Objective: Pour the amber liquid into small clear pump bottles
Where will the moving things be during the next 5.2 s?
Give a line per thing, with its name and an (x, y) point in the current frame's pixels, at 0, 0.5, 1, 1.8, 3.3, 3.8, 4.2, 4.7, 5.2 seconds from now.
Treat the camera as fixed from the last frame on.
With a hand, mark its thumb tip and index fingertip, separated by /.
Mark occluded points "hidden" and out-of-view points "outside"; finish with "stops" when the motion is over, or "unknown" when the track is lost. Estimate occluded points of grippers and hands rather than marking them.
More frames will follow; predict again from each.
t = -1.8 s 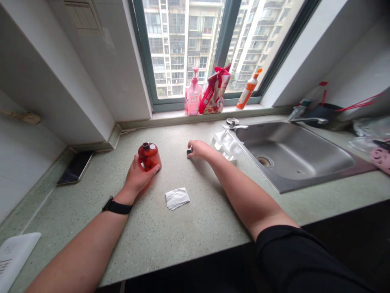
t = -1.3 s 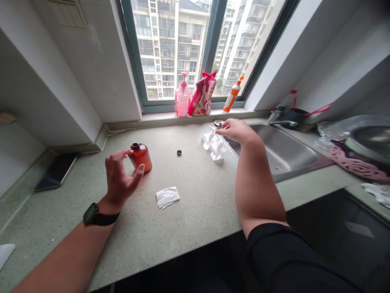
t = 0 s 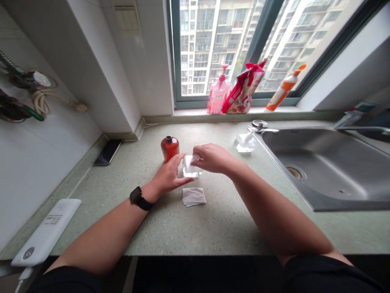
white pump head with tube: (195, 158) (191, 161) (192, 158) (192, 161) (193, 159) (196, 154) (203, 151) (207, 149) (207, 149)
right hand: (192, 163)/(197, 161) (190, 166)/(189, 165) (194, 163)/(185, 145) (203, 163)/(192, 139) (196, 173)/(192, 160) (195, 158)/(188, 151) (204, 157)/(199, 152) (206, 153)/(203, 148) (206, 153)/(204, 150)

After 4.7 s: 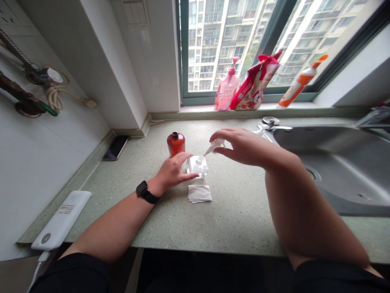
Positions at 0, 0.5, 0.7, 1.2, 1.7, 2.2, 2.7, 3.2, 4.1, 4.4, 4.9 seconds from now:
clear square bottle: (197, 167) (197, 167) (197, 167) (197, 167) (197, 167) (197, 167) (197, 166) (198, 167) (198, 169) (197, 168) (206, 150)
white pump head with tube: (215, 146) (215, 146) (215, 147) (218, 152) (230, 144) (230, 149) stops
left hand: (199, 175)/(195, 157) (198, 175)/(194, 157) (198, 175)/(194, 157) (198, 175)/(194, 157) (197, 175)/(194, 157) (196, 174)/(194, 157) (196, 174)/(195, 157) (196, 174)/(194, 157) (180, 153)/(166, 137) (183, 156)/(170, 138) (185, 158)/(175, 143)
right hand: (214, 150)/(210, 146) (213, 150)/(211, 147) (214, 150)/(213, 148) (218, 156)/(218, 156) (230, 149)/(226, 147) (231, 154)/(231, 150) (229, 155)/(229, 150) (229, 158)/(227, 148) (205, 180)/(200, 162) (201, 178)/(200, 163) (204, 160)/(207, 148)

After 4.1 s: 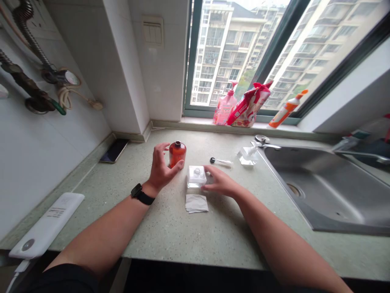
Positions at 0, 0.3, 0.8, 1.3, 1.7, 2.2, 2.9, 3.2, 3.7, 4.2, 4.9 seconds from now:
amber bottle: (177, 155) (177, 155) (181, 157) (189, 161) (189, 162) (191, 163) (193, 164) stops
clear square bottle: (196, 178) (195, 177) (205, 161) (215, 155) (217, 154) stops
left hand: (181, 162)/(170, 145) (183, 164)/(171, 146) (185, 166)/(176, 151) (190, 172)/(187, 152) (190, 173)/(186, 153) (193, 174)/(187, 154) (195, 177)/(189, 155) stops
right hand: (202, 190)/(198, 172) (198, 187)/(198, 173) (203, 171)/(206, 159) (211, 164)/(221, 148) (215, 163)/(224, 145) (219, 164)/(224, 145) (220, 163)/(225, 144) (221, 163)/(226, 144) stops

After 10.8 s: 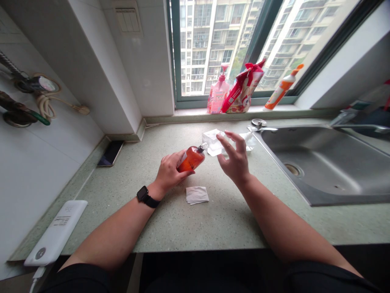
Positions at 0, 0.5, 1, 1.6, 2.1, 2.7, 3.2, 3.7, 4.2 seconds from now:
right hand: (224, 151)/(218, 135) (223, 152)/(217, 136) (223, 151)/(216, 136) (224, 151)/(216, 136) (213, 153)/(216, 135) stops

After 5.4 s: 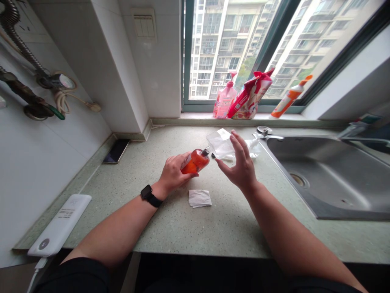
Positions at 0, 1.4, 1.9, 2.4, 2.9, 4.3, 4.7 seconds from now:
clear square bottle: (220, 143) (219, 142) (218, 141) (218, 141) (215, 140) (206, 136) (203, 135)
left hand: (199, 176)/(192, 154) (199, 175)/(191, 153) (198, 174)/(191, 153) (198, 174)/(190, 152) (197, 174)/(190, 151) (194, 171)/(188, 152) (193, 169)/(185, 152)
right hand: (218, 158)/(232, 137) (217, 157)/(229, 136) (217, 156)/(227, 135) (216, 155)/(226, 134) (216, 155)/(224, 133) (209, 151)/(212, 128) (206, 150)/(209, 127)

